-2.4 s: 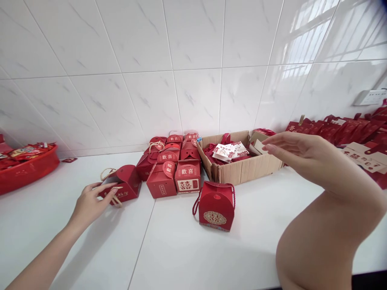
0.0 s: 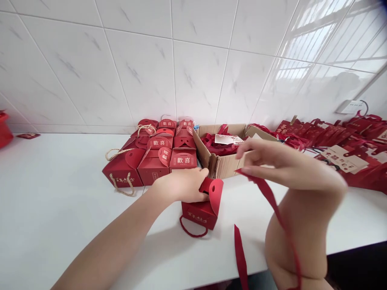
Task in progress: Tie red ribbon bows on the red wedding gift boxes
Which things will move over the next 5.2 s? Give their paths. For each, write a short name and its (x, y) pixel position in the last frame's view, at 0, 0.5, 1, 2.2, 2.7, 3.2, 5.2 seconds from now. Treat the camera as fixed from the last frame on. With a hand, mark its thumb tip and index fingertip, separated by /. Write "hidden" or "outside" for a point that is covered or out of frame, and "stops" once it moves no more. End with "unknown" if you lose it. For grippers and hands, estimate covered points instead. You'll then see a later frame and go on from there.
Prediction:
red gift box with red cord handles: (203, 206) (196, 206) hidden (196, 202) (199, 202) (198, 203) (187, 200)
red satin ribbon: (289, 240) (237, 222) (233, 222) (211, 184) (238, 209) (217, 193) (177, 176)
right hand: (247, 172)/(243, 168) (211, 183)/(212, 179) (210, 180)/(209, 175) (256, 128)/(256, 146) (219, 164)/(228, 174) (201, 173)/(210, 178) (218, 168)/(209, 167)

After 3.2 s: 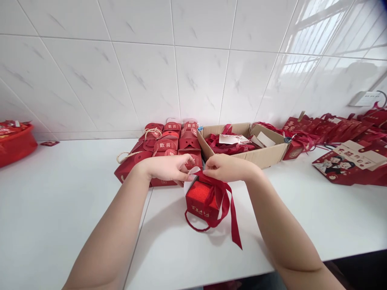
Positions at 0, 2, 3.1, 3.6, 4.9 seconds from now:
red gift box with red cord handles: (204, 202) (196, 203) stops
red satin ribbon: (223, 192) (183, 176) (182, 179) (187, 179) (188, 186)
right hand: (206, 173)/(214, 177) (222, 167)/(213, 166) (233, 176)/(231, 177) (212, 183)/(215, 185) (248, 254)/(240, 249)

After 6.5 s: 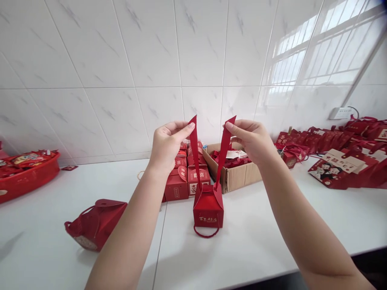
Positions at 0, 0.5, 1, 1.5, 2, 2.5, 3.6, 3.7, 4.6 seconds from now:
red satin ribbon: (211, 188) (213, 188) (217, 195) (209, 173) (210, 169) (220, 167) (217, 160) (218, 164) (221, 201)
left hand: (196, 126)/(194, 126) (201, 124)/(197, 125) (211, 127)/(208, 127) (223, 137)/(220, 125) (217, 140)/(214, 140) (222, 159)/(221, 158) (201, 155)/(208, 157) (196, 155)/(201, 159) (161, 194)/(160, 197)
right hand: (227, 124)/(227, 132) (227, 120)/(225, 128) (225, 125)/(224, 130) (225, 127)/(215, 148) (216, 142)/(217, 154) (218, 146)/(214, 151) (233, 158)/(225, 151) (239, 161)/(231, 157) (285, 209)/(292, 224)

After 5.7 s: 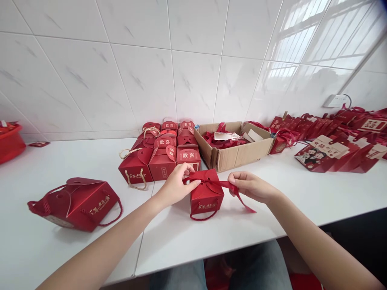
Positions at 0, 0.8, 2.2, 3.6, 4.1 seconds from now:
red satin ribbon: (207, 181) (215, 172) (207, 173) (204, 175) (206, 173)
left hand: (199, 181)/(194, 175) (223, 178)/(216, 171) (209, 160)/(208, 156) (211, 165)/(210, 157) (207, 180)/(201, 175)
right hand: (229, 181)/(233, 188) (221, 170)/(221, 167) (207, 172)/(208, 175) (205, 184)/(208, 191) (205, 180)/(208, 187)

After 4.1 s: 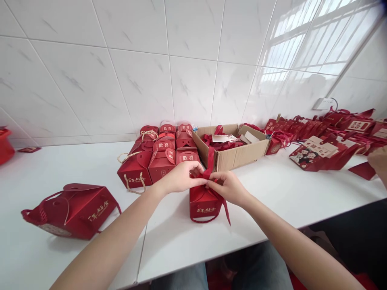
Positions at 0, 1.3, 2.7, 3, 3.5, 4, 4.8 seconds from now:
red satin ribbon: (207, 175) (205, 176) (208, 183) (208, 185) (205, 184) (198, 186) (197, 184)
left hand: (208, 181)/(202, 177) (205, 175)/(206, 176) (199, 183)/(203, 184) (199, 184)/(203, 184) (196, 185)/(202, 183) (191, 181)/(196, 183) (196, 182)/(196, 184)
right hand: (206, 182)/(209, 189) (206, 178)/(204, 185) (219, 167)/(210, 168) (232, 197)/(227, 195) (213, 179)/(201, 174) (218, 183)/(202, 188) (203, 186)/(198, 188)

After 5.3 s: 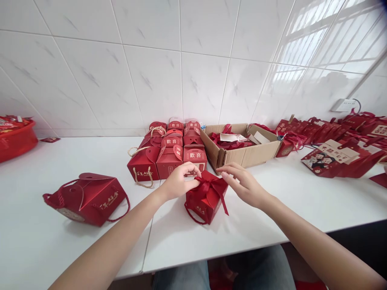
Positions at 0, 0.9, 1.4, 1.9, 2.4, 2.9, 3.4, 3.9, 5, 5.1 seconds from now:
red gift box with red cord handles: (206, 201) (205, 201) (205, 202) (204, 202) (205, 203) (204, 203) (207, 206) (208, 205) (209, 208) (209, 208)
red satin ribbon: (209, 184) (209, 184) (211, 181) (210, 182) (208, 184) (209, 183) (214, 186) (215, 189) (216, 193) (217, 193)
left hand: (198, 181)/(200, 181) (200, 181)/(199, 183) (205, 180)/(204, 184) (209, 183)/(199, 184) (209, 188)/(206, 182) (210, 183)/(207, 183) (217, 186)/(206, 190) (215, 188)/(207, 189) (215, 193)/(202, 186) (215, 194)/(203, 184)
right hand: (223, 177)/(215, 176) (217, 182)/(218, 177) (215, 175)/(219, 183) (215, 189)/(209, 178) (210, 181)/(210, 184) (209, 185)/(209, 185) (214, 175)/(216, 174) (217, 175)/(225, 173) (219, 171)/(227, 180) (220, 173)/(227, 182)

